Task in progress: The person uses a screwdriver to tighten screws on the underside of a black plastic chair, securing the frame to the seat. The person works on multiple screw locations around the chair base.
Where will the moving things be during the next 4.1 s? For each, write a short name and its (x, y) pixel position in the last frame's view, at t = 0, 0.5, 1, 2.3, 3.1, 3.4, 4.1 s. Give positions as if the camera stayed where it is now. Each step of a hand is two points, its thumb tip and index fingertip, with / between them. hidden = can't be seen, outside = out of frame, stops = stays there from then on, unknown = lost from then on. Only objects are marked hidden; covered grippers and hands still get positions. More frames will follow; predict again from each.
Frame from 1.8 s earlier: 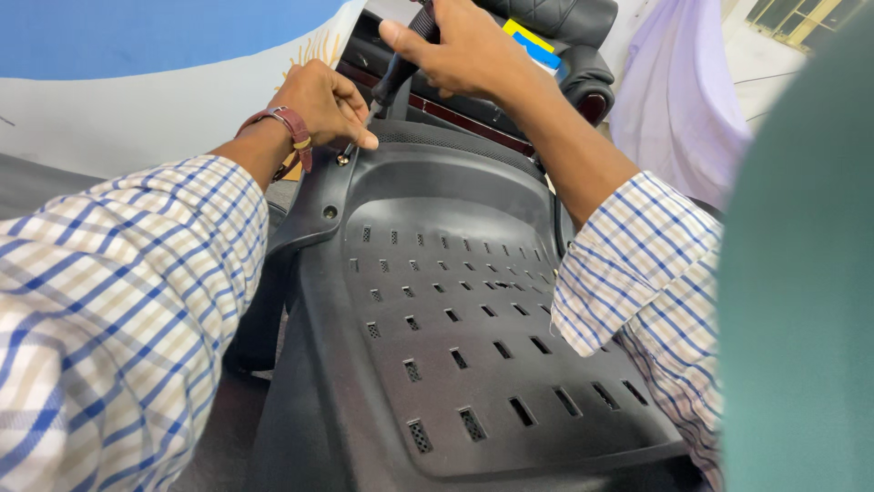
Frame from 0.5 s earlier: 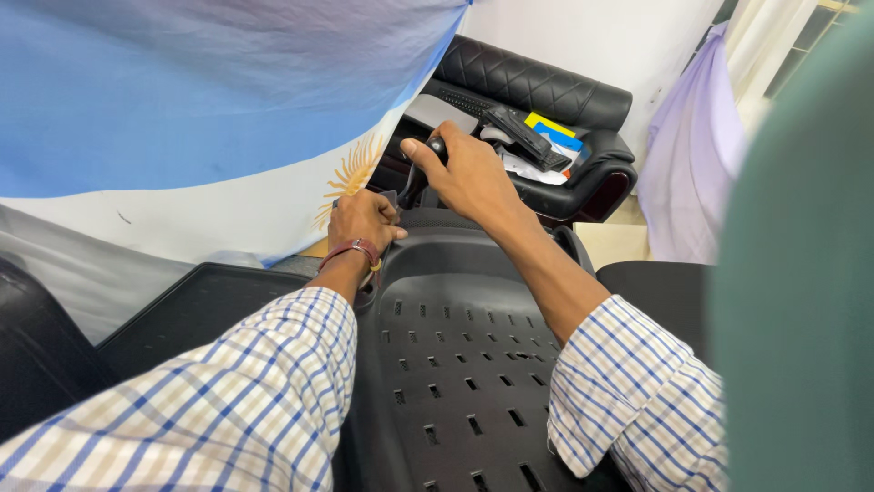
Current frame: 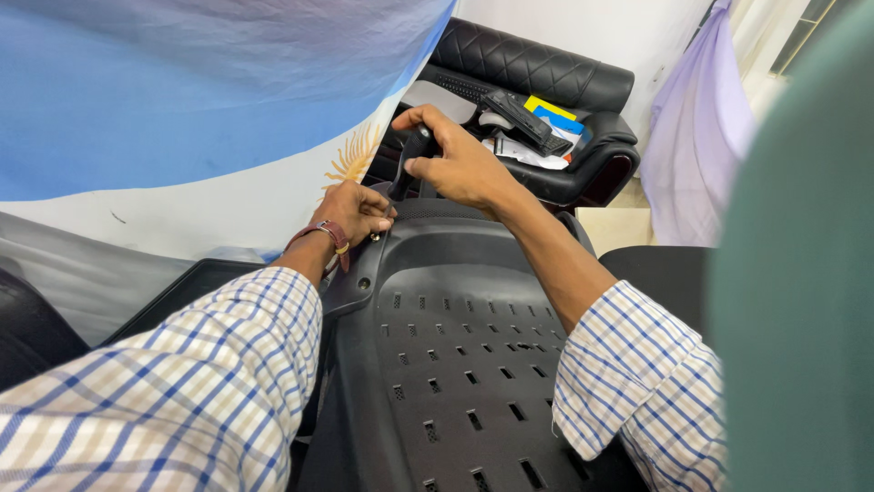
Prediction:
black-handled screwdriver: (404, 178) (409, 192) (419, 182) (411, 186) (414, 186) (412, 185) (427, 193)
left hand: (388, 226)/(391, 212) (380, 239)/(387, 211) (372, 248)/(371, 231) (391, 229)/(390, 213) (400, 214)/(400, 193) (402, 223)/(406, 212) (376, 252)/(384, 222)
right hand: (410, 167)/(403, 126) (399, 168)/(444, 142) (428, 152)/(432, 122) (399, 155)/(416, 110) (410, 149)/(430, 110) (426, 170)/(429, 121) (444, 198)/(439, 170)

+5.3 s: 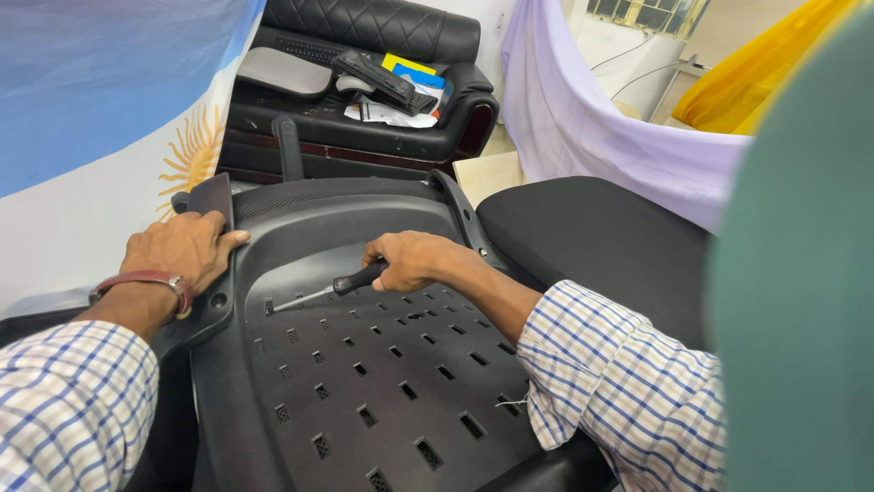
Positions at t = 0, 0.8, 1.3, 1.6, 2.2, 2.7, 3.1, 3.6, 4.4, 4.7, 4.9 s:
black-handled screwdriver: (347, 283) (359, 255) (340, 235) (310, 241) (268, 265) (339, 238) (323, 231) (330, 237) (263, 210) (245, 224) (252, 223)
brass-coloured screw: hidden (231, 227) (225, 324) (225, 324) (235, 297) (242, 278) (247, 265) (260, 261) (221, 251) stops
left hand: (243, 231)/(216, 236) (253, 219)/(271, 243) (302, 248)/(303, 250) (219, 238)/(213, 236) (241, 250)/(234, 274) (241, 272)/(239, 277) (246, 275)/(238, 285) (258, 280)/(227, 271) (270, 281)/(199, 242) (271, 280)/(218, 242) (271, 281)/(220, 240)
right hand: (379, 289)/(374, 272) (350, 275)/(372, 284) (317, 250)/(313, 259) (295, 285)/(303, 273) (256, 320)/(265, 278) (304, 262)/(313, 249) (285, 250)/(288, 238) (294, 255)/(297, 250) (253, 243)/(256, 227) (241, 254)/(243, 238) (237, 255)/(241, 241)

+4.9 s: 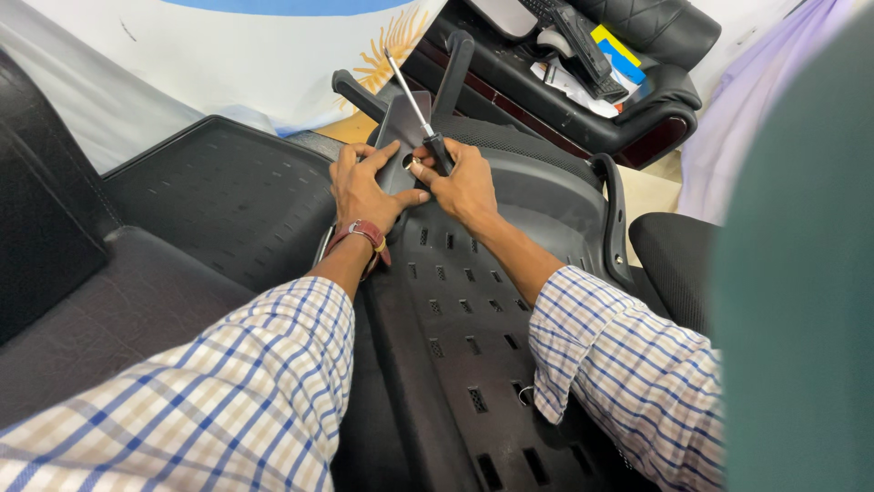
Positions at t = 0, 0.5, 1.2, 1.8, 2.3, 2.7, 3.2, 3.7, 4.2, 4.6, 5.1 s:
black-handled screwdriver: (434, 144) (437, 146) (463, 163) (497, 120) (474, 111) (452, 104) (452, 95) (458, 86) (445, 85) (454, 95) (447, 96)
brass-coloured screw: (410, 165) (409, 161) (399, 159) (399, 159) (399, 159) (399, 159) (394, 158) (397, 151) (394, 155) (392, 158) (390, 161)
left hand: (425, 203)/(397, 147) (423, 202)/(403, 155) (411, 195)/(393, 157) (411, 197)/(393, 159) (408, 196)/(392, 160) (404, 196)/(388, 162) (395, 176)/(395, 142) (398, 164)/(390, 145) (397, 164)/(383, 159) (390, 171)/(387, 149) (388, 170)/(382, 139)
right hand: (411, 168)/(417, 156) (412, 177)/(420, 157) (476, 190)/(483, 160) (524, 97)/(558, 62) (490, 91)/(521, 53) (461, 85)/(494, 32) (448, 71)/(485, 23) (472, 53)/(486, 15) (457, 53)/(479, 6) (463, 47)/(503, 41) (460, 58)/(498, 51)

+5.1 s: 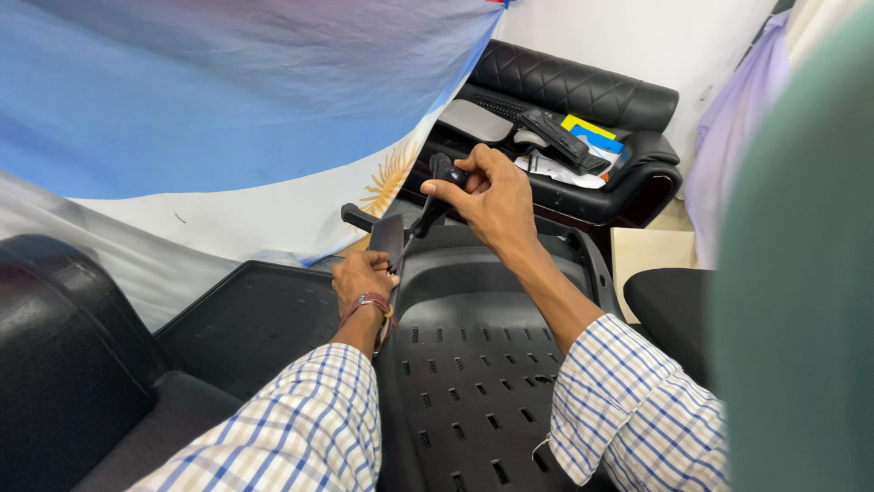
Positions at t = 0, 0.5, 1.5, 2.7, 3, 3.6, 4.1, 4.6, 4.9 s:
black-handled screwdriver: (427, 217) (415, 216) (406, 225) (390, 228) (391, 229) (402, 216) (405, 219) (390, 210) (386, 209)
left hand: (394, 278)/(385, 254) (387, 276)/(382, 252) (387, 273)/(378, 264) (388, 266)/(381, 261) (386, 267)/(378, 264) (394, 246)/(389, 235) (388, 245)/(392, 232) (387, 246)/(390, 242) (389, 243)/(389, 240)
right hand: (431, 189)/(462, 176) (396, 180)/(434, 169) (411, 195)/(401, 175) (358, 201)/(406, 182) (394, 215)/(376, 174) (383, 192)/(414, 175) (398, 185)/(455, 186) (389, 209)/(399, 171) (371, 200)/(394, 166)

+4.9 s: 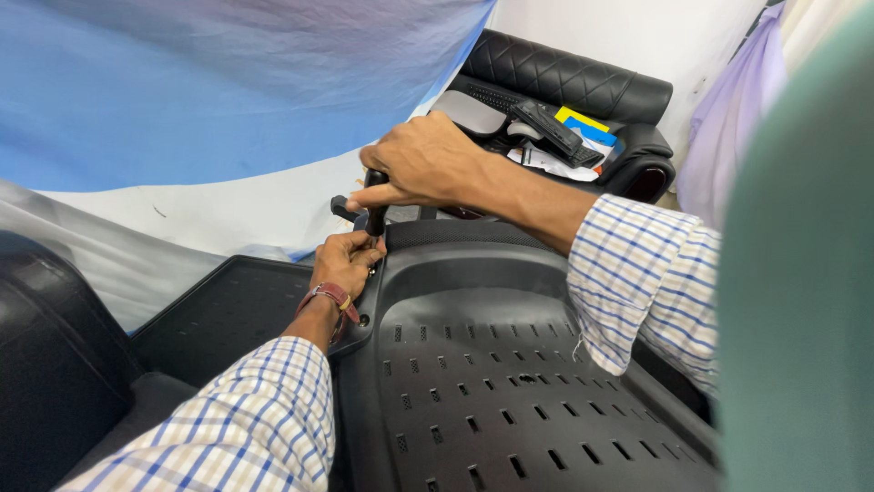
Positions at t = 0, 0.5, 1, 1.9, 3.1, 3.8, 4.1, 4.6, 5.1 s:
black-handled screwdriver: (376, 219) (395, 221) (395, 226) (388, 222) (406, 241) (391, 220) (400, 228) stops
left hand: (381, 252)/(382, 249) (383, 253)/(388, 250) (378, 254)/(386, 252) (377, 259)/(385, 256) (399, 299)/(344, 259) (395, 304)/(340, 258) (395, 300)/(336, 259) (395, 291)/(338, 261) (397, 285)/(342, 259)
right hand: (359, 210)/(382, 175) (379, 202)/(422, 175) (382, 195)/(430, 184) (406, 230)/(375, 186) (431, 247)/(406, 236) (412, 226)/(394, 207) (397, 221)/(421, 211) (392, 229)/(412, 212) (420, 229)/(402, 219)

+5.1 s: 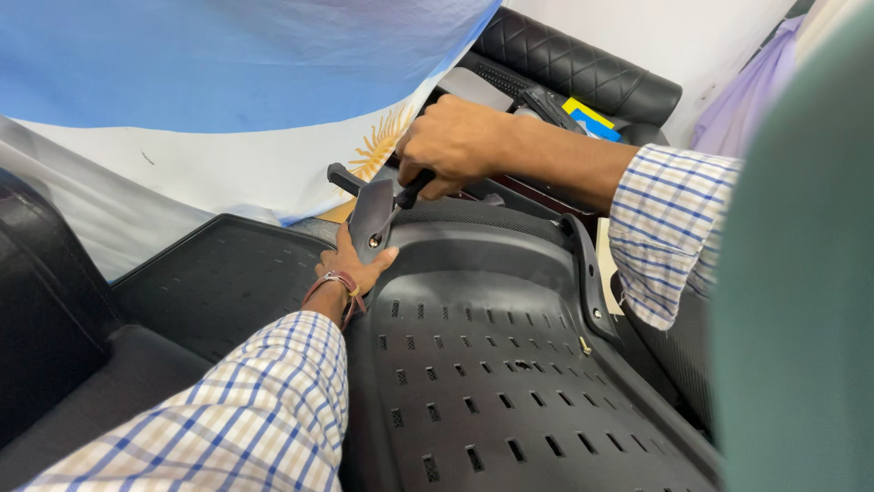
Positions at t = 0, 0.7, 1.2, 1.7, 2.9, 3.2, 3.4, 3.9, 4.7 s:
black-handled screwdriver: (410, 193) (407, 196) (393, 191) (406, 188) (417, 175) (420, 165) (427, 165) (428, 186) (459, 178)
left hand: (398, 253)/(343, 223) (398, 252)/(349, 236) (393, 268)/(342, 246) (389, 270)/(329, 240) (449, 217)/(427, 188) (432, 214)/(418, 190) (429, 225)/(413, 192) (454, 195)/(420, 183) (460, 217)/(448, 209)
right hand: (432, 195)/(415, 183) (429, 213)/(407, 184) (405, 196)/(392, 182) (402, 190)/(418, 164) (410, 69)/(431, 126) (422, 67)/(439, 121) (428, 83)/(457, 132) (417, 96)/(450, 143) (476, 115)/(475, 123)

